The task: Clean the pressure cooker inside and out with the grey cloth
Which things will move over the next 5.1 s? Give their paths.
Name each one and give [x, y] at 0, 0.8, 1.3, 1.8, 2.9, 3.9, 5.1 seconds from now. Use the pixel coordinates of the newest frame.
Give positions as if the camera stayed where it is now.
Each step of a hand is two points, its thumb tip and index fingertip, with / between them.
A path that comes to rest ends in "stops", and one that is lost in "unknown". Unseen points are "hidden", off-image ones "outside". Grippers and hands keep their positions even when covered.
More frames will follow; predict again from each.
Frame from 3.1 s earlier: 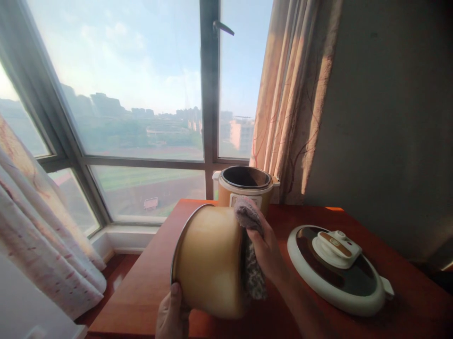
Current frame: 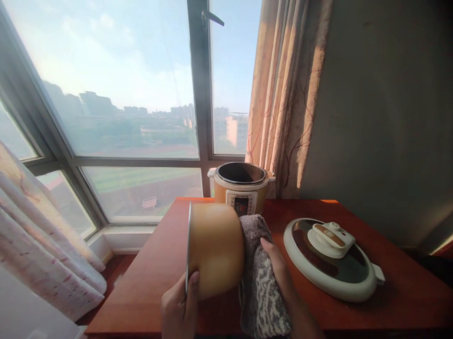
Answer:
gold inner pot with dark lining: [215, 250] [190, 251] [207, 250] [227, 252] [227, 260] [238, 196] [242, 163]
grey patterned cloth: [260, 275] [254, 276] [252, 277] [241, 273] stops
left hand: [201, 273]/[201, 294] [166, 270]/[167, 291] [188, 274]/[187, 296] [250, 286]/[235, 292] [175, 242]/[178, 250] [190, 185]/[188, 199] [220, 162]/[219, 158]

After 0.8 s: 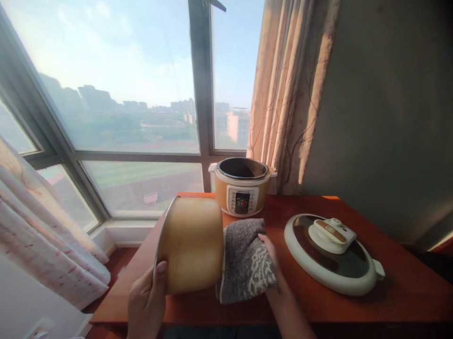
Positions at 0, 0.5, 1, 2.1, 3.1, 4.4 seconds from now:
gold inner pot with dark lining: [191, 245] [208, 245] [227, 247] [228, 254] [239, 191] [243, 158]
grey patterned cloth: [255, 270] [252, 271] [242, 268] stops
left hand: [167, 263]/[168, 284] [189, 267]/[188, 289] [251, 280]/[236, 286] [176, 236]/[179, 244] [190, 180]/[189, 193] [221, 157]/[219, 153]

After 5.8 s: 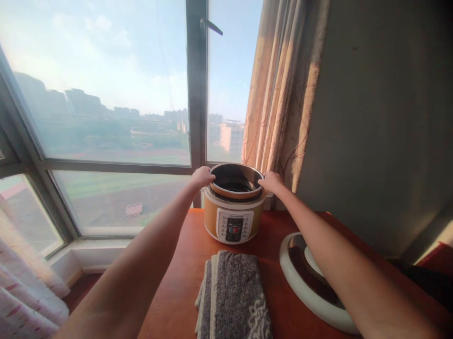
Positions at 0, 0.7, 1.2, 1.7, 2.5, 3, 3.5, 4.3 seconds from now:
gold inner pot with dark lining: [236, 182] [235, 188] [236, 191] [238, 197] stops
gold and white pressure cooker body: [234, 213] [233, 217] [233, 223] [236, 233] [234, 239] stops
white and brown cooker lid: [316, 278] [316, 278] [316, 278] [316, 278] [316, 278] [316, 278] [338, 294] [300, 209]
left hand: [212, 179]/[213, 179] [212, 185]/[213, 185] [211, 187]/[213, 184] [207, 192]/[211, 186] [207, 192]/[211, 187] [204, 190]/[207, 187] [200, 194]/[206, 188] [200, 193]/[206, 188]
right hand: [260, 182]/[261, 181] [260, 189]/[260, 189] [262, 192]/[262, 192] [269, 198]/[265, 200] [316, 238]/[314, 241] [316, 251]/[322, 246] [316, 248]/[320, 245] [300, 171]/[305, 172]

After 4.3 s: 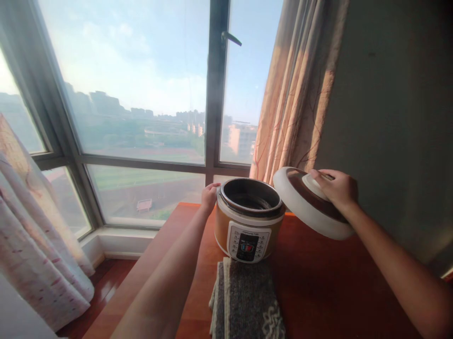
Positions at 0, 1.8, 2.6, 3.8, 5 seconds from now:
gold and white pressure cooker body: [248, 227] [248, 227] [248, 227] [250, 232] [308, 241]
white and brown cooker lid: [314, 200] [251, 196] [251, 196] [252, 194] [310, 202]
left hand: [216, 189]/[221, 185] [216, 189]/[221, 185] [216, 191]/[220, 185] [213, 190]/[213, 197] [266, 202]/[270, 209]
right hand: [312, 173]/[317, 174] [240, 173]/[250, 174] [242, 172]/[251, 174] [297, 213]/[292, 211] unknown

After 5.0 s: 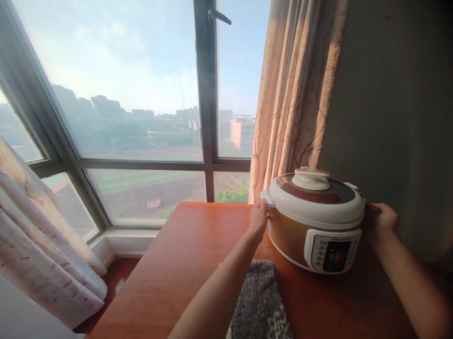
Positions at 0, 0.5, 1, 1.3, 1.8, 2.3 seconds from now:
grey patterned cloth: [259, 301] [259, 301] [255, 323] [257, 330] [255, 321] [255, 323]
white and brown cooker lid: [316, 196] [325, 200] stops
left hand: [267, 198]/[272, 205] [276, 199]/[280, 209] [245, 271]/[257, 268] [237, 270]/[250, 266] [230, 255]/[231, 258] [230, 256]/[232, 255]

